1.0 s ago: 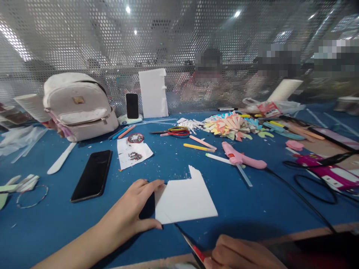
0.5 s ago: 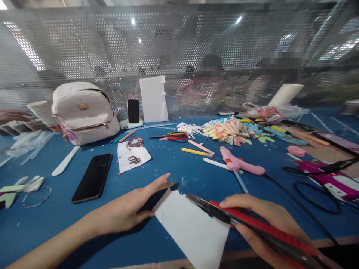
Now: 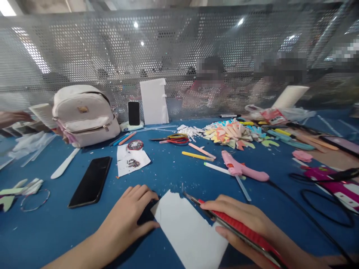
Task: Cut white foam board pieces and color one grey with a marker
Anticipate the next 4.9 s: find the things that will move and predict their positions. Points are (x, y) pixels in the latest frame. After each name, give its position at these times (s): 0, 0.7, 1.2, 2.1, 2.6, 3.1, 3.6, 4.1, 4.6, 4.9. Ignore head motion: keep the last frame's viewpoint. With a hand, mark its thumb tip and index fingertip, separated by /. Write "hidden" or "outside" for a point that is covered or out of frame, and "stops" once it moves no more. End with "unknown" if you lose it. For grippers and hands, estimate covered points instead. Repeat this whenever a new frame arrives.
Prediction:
red utility knife: (238, 230) (233, 215) (171, 179) (162, 167) (160, 168) (160, 168) (203, 195) (233, 183) (211, 186) (210, 206)
jagged white foam board: (190, 230) (166, 215) (161, 211) (141, 221) (144, 229) (136, 227) (141, 220) (173, 217) (179, 213) (180, 214)
left hand: (157, 223)/(159, 203) (163, 244)/(173, 217) (164, 256)/(174, 242) (146, 210)/(142, 213) (139, 222)/(138, 206) (121, 242)/(140, 210) (147, 215)/(149, 181) (152, 221)/(150, 182) (164, 231)/(175, 198) (167, 225)/(179, 202)
right hand: (217, 225)/(202, 209) (206, 210)/(197, 204) (180, 184)/(168, 183) (144, 186)/(161, 181) (145, 198)/(162, 191) (144, 191)/(157, 188) (177, 180)/(170, 183) (193, 174)/(195, 183) (187, 181)/(182, 180) (189, 190)/(180, 189)

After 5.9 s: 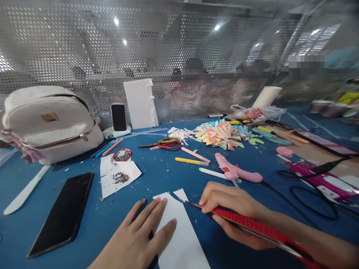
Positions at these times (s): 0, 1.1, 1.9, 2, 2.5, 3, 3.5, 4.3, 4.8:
red utility knife: (252, 227) (238, 188) (201, 217) (201, 218) (201, 236) (200, 234) (195, 237) (199, 254) (199, 261)
jagged white foam board: (181, 239) (188, 240) (176, 227) (176, 229) (169, 226) (168, 225) (163, 224) (161, 223) (161, 222)
left hand: outside/(176, 222) outside/(190, 252) outside/(186, 245) outside/(184, 247) outside/(181, 247) outside/(181, 246) outside/(182, 247) (174, 264)/(180, 245) (174, 265)/(179, 245)
right hand: (215, 215)/(205, 217) (199, 184)/(198, 190) (173, 205)/(170, 206) (172, 205)/(169, 206) (172, 210)/(169, 215) (171, 209)/(168, 213) (170, 210)/(168, 216) (168, 220)/(171, 228) (170, 223)/(170, 232)

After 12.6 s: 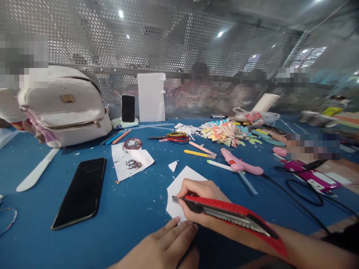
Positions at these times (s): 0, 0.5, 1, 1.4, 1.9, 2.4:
red utility knife: (231, 216) (229, 217) (223, 237) (227, 233) stops
left hand: (193, 253)/(197, 235) (193, 253)/(197, 229) (184, 254)/(195, 240) (185, 253)/(194, 239) (189, 256)/(193, 241) (188, 256)/(193, 241)
right hand: (181, 201)/(181, 202) (181, 200)/(182, 201) (182, 205)/(181, 207) (183, 205)/(182, 206) (185, 207)/(184, 209) (187, 209)/(186, 211)

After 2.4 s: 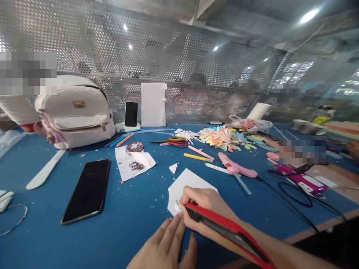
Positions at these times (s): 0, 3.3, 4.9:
red utility knife: (224, 228) (203, 206) (229, 190)
jagged white foam board: (183, 190) hidden (190, 200)
right hand: (187, 207)/(186, 208) (180, 204)/(182, 208) (189, 190)/(192, 189)

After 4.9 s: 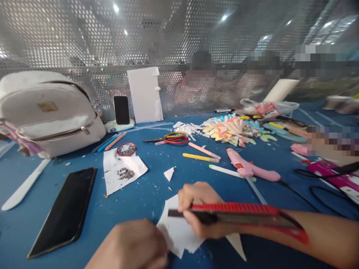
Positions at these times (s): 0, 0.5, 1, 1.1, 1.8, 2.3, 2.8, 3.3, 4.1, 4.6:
red utility knife: (238, 217) (246, 202) (256, 222) (255, 215) (229, 166) (230, 199) (229, 195) (230, 192) (246, 186) hidden
jagged white foam board: (182, 228) (200, 237) (205, 245) (195, 227) (168, 177) (174, 183) (171, 184) (172, 184) (183, 161) hidden
small white foam triangle: hidden hidden hidden hidden hidden hidden hidden hidden (135, 184) (144, 193)
left hand: (159, 234)/(167, 238) (169, 204)/(167, 190) (183, 228)/(169, 195) (173, 211)/(160, 184) (151, 181)/(146, 180) (161, 198)/(156, 196) (163, 201)/(161, 197) (164, 201)/(162, 199) (144, 187)/(146, 170) (151, 195)/(150, 185)
right hand: (182, 212)/(186, 211) (194, 183)/(193, 183) (203, 180)/(195, 185) (205, 172)/(201, 174) (190, 160)/(186, 160) (176, 201)/(175, 187) (177, 192)/(171, 168) (177, 191)/(174, 169) (191, 166)/(193, 163) unknown

